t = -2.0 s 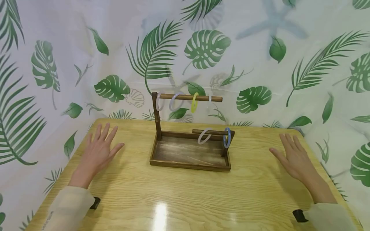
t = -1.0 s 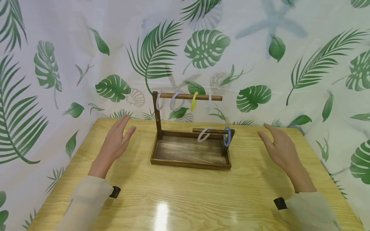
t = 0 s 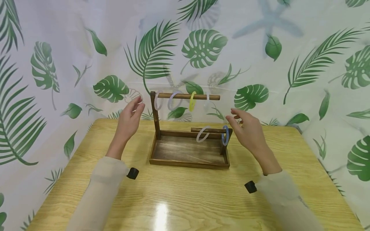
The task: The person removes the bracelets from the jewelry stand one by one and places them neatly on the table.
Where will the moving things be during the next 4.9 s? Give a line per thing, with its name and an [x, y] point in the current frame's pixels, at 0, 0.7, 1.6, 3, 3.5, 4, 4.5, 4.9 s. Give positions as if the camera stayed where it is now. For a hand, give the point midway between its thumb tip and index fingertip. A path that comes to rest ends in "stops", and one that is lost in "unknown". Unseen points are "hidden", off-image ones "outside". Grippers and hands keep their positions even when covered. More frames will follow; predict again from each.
left hand: [152, 101] [158, 94] [162, 92] stops
right hand: [231, 114] [219, 108] [211, 106] [209, 106] [210, 106] [211, 107] [215, 107] [217, 107]

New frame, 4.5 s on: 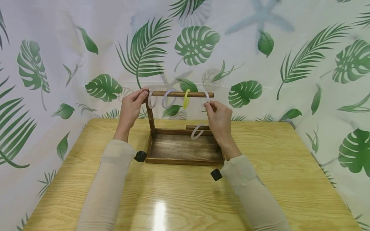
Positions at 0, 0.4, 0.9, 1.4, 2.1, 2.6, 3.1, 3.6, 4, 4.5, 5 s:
white translucent bracelet: [207, 99] [209, 98] [213, 99] [217, 99] [235, 104] [251, 108] [258, 112] [260, 118] [258, 123] [254, 131] [248, 138]
right hand: [209, 104] [211, 104] [214, 105] [218, 104] [239, 107] [254, 109] [261, 112] [265, 117] [263, 123] [258, 130] [253, 137]

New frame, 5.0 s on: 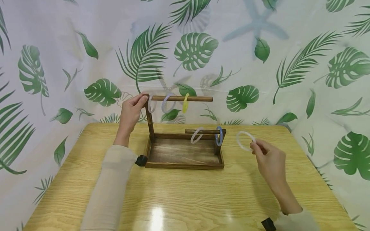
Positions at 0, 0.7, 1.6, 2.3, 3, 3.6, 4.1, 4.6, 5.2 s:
white translucent bracelet: [246, 141] [241, 150] [224, 161] [210, 169] [194, 177] [184, 180] stops
right hand: [251, 141] [245, 149] [231, 158] [218, 165] [202, 172] [192, 174] stops

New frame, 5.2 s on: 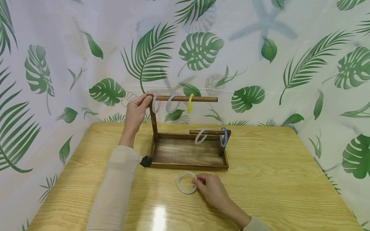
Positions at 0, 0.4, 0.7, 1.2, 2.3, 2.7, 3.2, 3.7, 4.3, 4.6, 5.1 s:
right hand: [197, 176] [198, 175] [198, 173] [198, 171] [199, 169] [199, 165] [201, 153] [207, 138] [211, 124] [209, 121] [202, 116]

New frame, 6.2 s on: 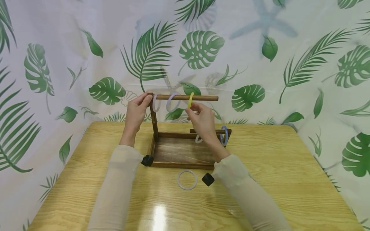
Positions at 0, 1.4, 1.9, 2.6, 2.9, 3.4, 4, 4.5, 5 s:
yellow bracelet: [190, 102] [195, 104] [200, 103] [207, 104] [210, 105] [214, 105] [226, 108] [239, 112] [249, 118]
right hand: [193, 107] [201, 107] [207, 107] [215, 108] [217, 108] [221, 107] [233, 110] [244, 115] [254, 120]

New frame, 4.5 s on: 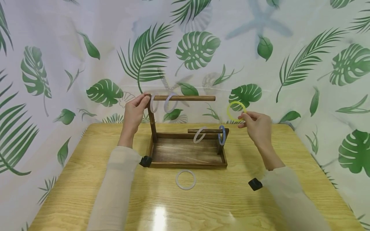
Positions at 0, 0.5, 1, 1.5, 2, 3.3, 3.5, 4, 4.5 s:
yellow bracelet: [236, 112] [246, 117] [251, 123] [249, 131] [247, 140] [227, 163] [222, 165] [211, 170] [206, 176]
right hand: [241, 114] [251, 119] [254, 126] [253, 134] [252, 141] [234, 161] [230, 163] [219, 167] [215, 171]

